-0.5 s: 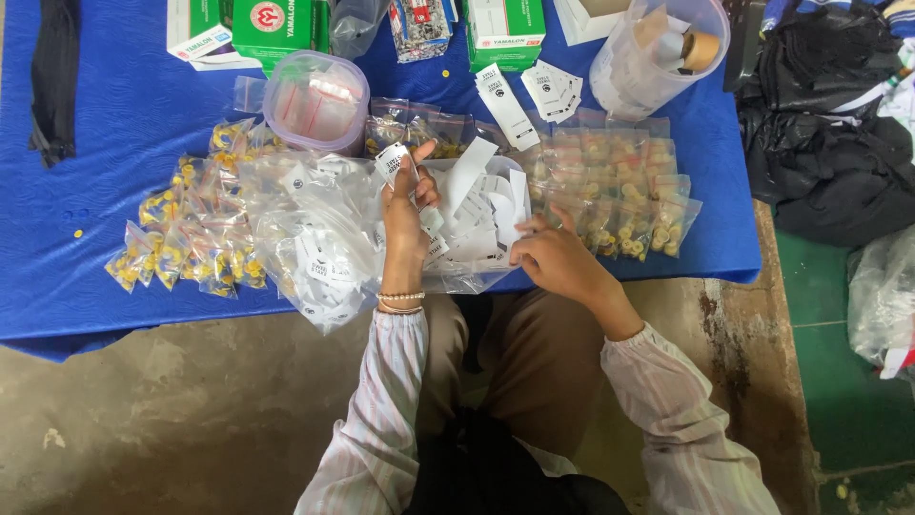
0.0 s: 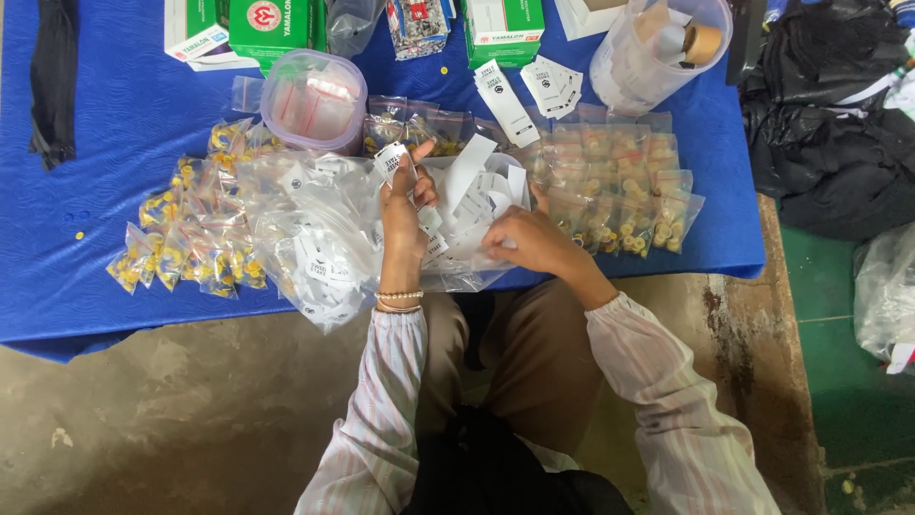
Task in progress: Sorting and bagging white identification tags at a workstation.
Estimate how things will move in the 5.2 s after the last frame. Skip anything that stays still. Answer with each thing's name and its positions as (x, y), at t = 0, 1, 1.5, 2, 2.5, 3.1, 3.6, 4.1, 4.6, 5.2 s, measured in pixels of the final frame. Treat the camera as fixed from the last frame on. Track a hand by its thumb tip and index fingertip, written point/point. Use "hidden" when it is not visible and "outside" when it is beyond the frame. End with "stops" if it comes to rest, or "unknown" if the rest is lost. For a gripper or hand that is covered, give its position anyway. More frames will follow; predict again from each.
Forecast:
stack of white printed tags: (399, 170) (400, 172) (433, 194) (459, 208) (463, 219) (444, 180) (435, 188) stops
left hand: (404, 160)/(430, 145) (408, 161)/(434, 149) (439, 166)/(470, 158) (467, 176)/(478, 185) (476, 182)/(470, 184) (466, 156)/(455, 132) (418, 202)/(414, 171) (417, 202)/(421, 174) (411, 200)/(420, 179) (414, 196)/(410, 175)
right hand: (489, 256)/(486, 249) (500, 213)/(492, 216) (488, 225)/(482, 227) (479, 201)/(462, 204) (466, 250)/(438, 163) (448, 196)/(451, 188) (446, 198)/(443, 166) (444, 194)/(433, 173) (447, 196)/(439, 174) (456, 193)/(453, 177)

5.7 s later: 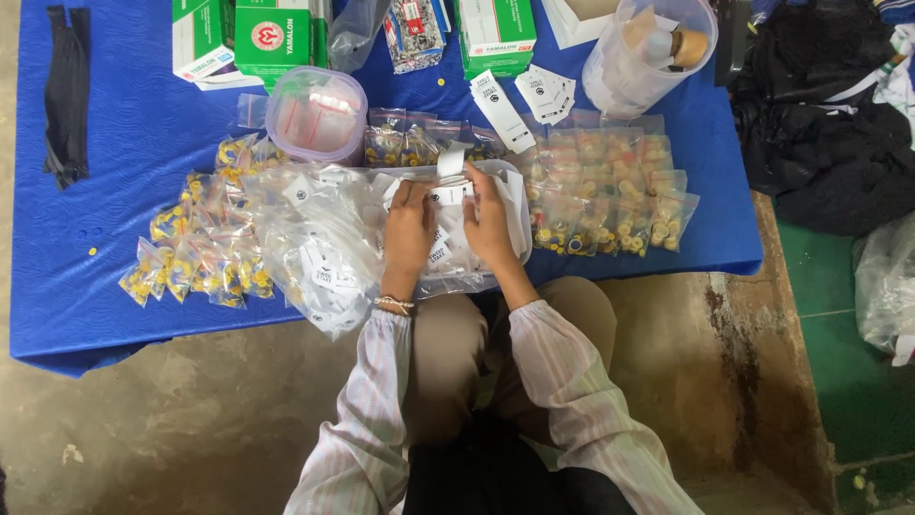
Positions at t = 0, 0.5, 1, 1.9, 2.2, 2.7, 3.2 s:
stack of white printed tags: (449, 192) (445, 201) (458, 208) (547, 87) (541, 87) (538, 82) (531, 84)
left hand: (427, 201)/(436, 188) (427, 203)/(443, 192) (433, 207)/(456, 196) (401, 197)/(399, 168) (397, 191)/(395, 167) (397, 188)/(400, 171) (405, 186)/(409, 171)
right hand: (469, 199)/(466, 161) (463, 205)/(446, 170) (453, 210)/(443, 201) (557, 98)/(562, 89) (552, 91)/(561, 81) (526, 114)/(555, 50) (524, 111)/(545, 73)

